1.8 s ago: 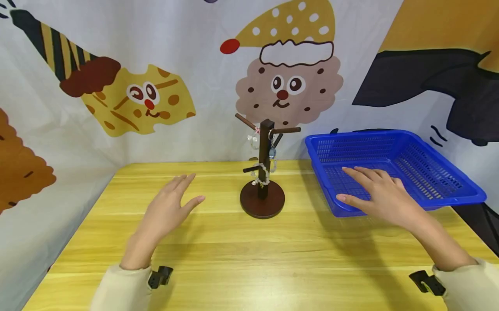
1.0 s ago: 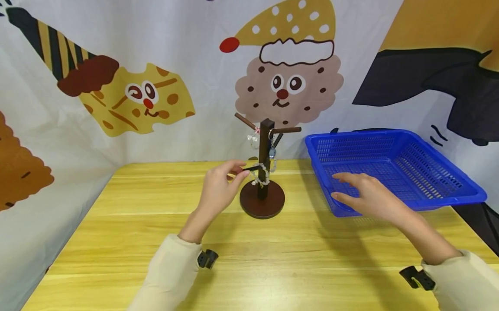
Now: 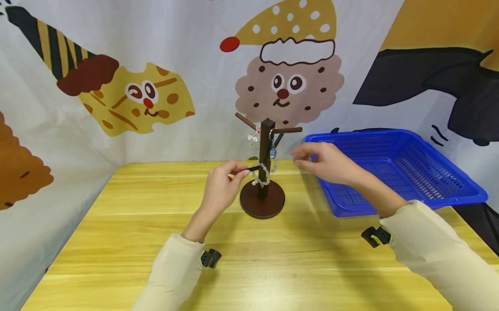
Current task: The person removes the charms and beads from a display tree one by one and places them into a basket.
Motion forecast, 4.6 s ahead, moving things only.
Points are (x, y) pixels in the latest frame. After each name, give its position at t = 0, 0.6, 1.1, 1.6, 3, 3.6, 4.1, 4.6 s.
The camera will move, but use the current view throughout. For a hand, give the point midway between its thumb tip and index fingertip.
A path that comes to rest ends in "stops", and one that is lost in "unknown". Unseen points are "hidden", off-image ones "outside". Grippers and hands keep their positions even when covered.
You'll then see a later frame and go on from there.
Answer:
blue charm with metal ring: (273, 147) (272, 146) (273, 146) (277, 147) (316, 138) (340, 153) (355, 178) (352, 193)
right hand: (294, 160) (274, 154) (274, 153) (279, 155) (323, 144) (346, 153) (361, 178) (360, 191)

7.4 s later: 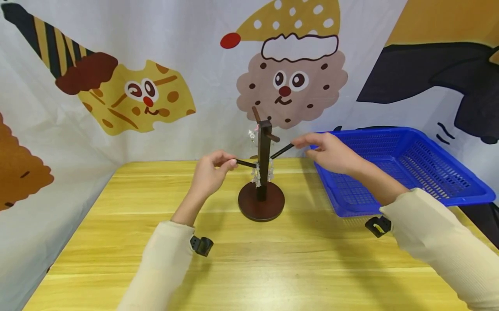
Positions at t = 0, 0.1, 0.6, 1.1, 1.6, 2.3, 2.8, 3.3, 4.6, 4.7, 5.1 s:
clear bead bracelet with silver charm: (271, 170) (271, 170) (271, 170) (271, 170) (271, 170) (271, 170) (271, 170) (258, 172) (271, 173) (272, 172) (276, 171)
left hand: (237, 161) (236, 160) (231, 152) stops
right hand: (301, 147) (301, 149) (297, 156) (295, 157) (292, 168) (272, 186) (263, 183) (262, 183) (274, 177) (275, 177) (278, 176)

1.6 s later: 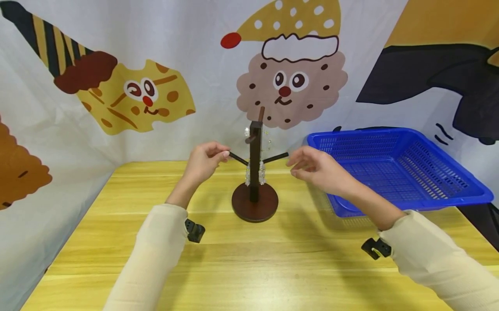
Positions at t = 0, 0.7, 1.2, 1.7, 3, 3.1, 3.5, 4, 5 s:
clear bead bracelet with silver charm: (262, 173) (262, 173) (262, 173) (261, 173) (273, 173) (274, 173) (278, 172) (284, 169) (299, 167)
right hand: (292, 169) (272, 186) (263, 183) (262, 183) (274, 177) (275, 177) (279, 176) (289, 170) (307, 163)

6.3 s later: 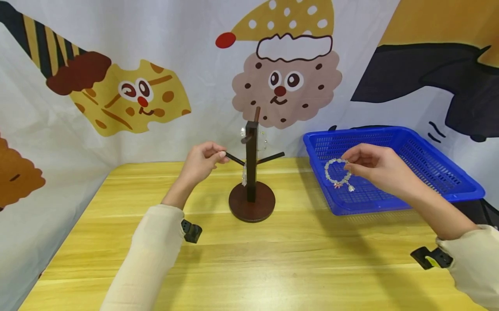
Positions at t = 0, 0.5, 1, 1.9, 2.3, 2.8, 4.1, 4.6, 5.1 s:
clear bead bracelet with silver charm: (338, 173) (355, 185) (353, 196) stops
left hand: (227, 153) (226, 153) (226, 153) (226, 153) (226, 152) (226, 153) (226, 153) (226, 148) (251, 146)
right hand: (345, 165) (363, 177) (362, 186) (339, 171) (320, 166) (299, 166) (281, 157) stops

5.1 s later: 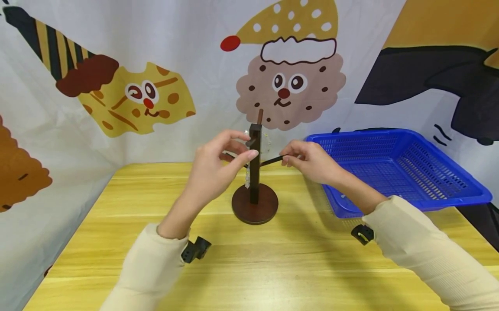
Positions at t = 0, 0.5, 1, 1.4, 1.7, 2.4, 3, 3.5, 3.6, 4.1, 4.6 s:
left hand: (254, 147) (253, 145) (250, 141) (243, 138) (233, 133) (226, 124) (227, 120) stops
right hand: (284, 159) (284, 159) (286, 161) (285, 166) (278, 171) (269, 176) (262, 178) (263, 177) (263, 177) (275, 164) (270, 161)

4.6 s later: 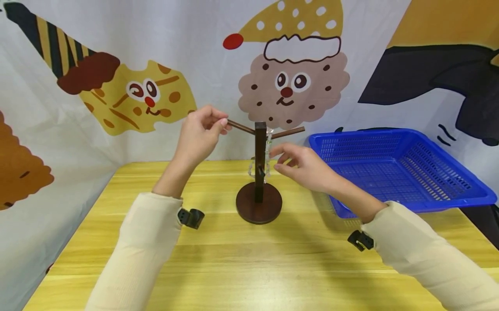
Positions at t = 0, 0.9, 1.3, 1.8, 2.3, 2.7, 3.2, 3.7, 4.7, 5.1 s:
clear bead bracelet with pink charm and white bow: (268, 146) (270, 147) (272, 147) (277, 147) (285, 144) (294, 141) (304, 140) (316, 150) (342, 160) (357, 175)
right hand: (273, 162) (273, 163) (274, 160) (282, 158) (291, 152) (300, 145) (312, 140) (322, 140) (348, 151) (364, 167)

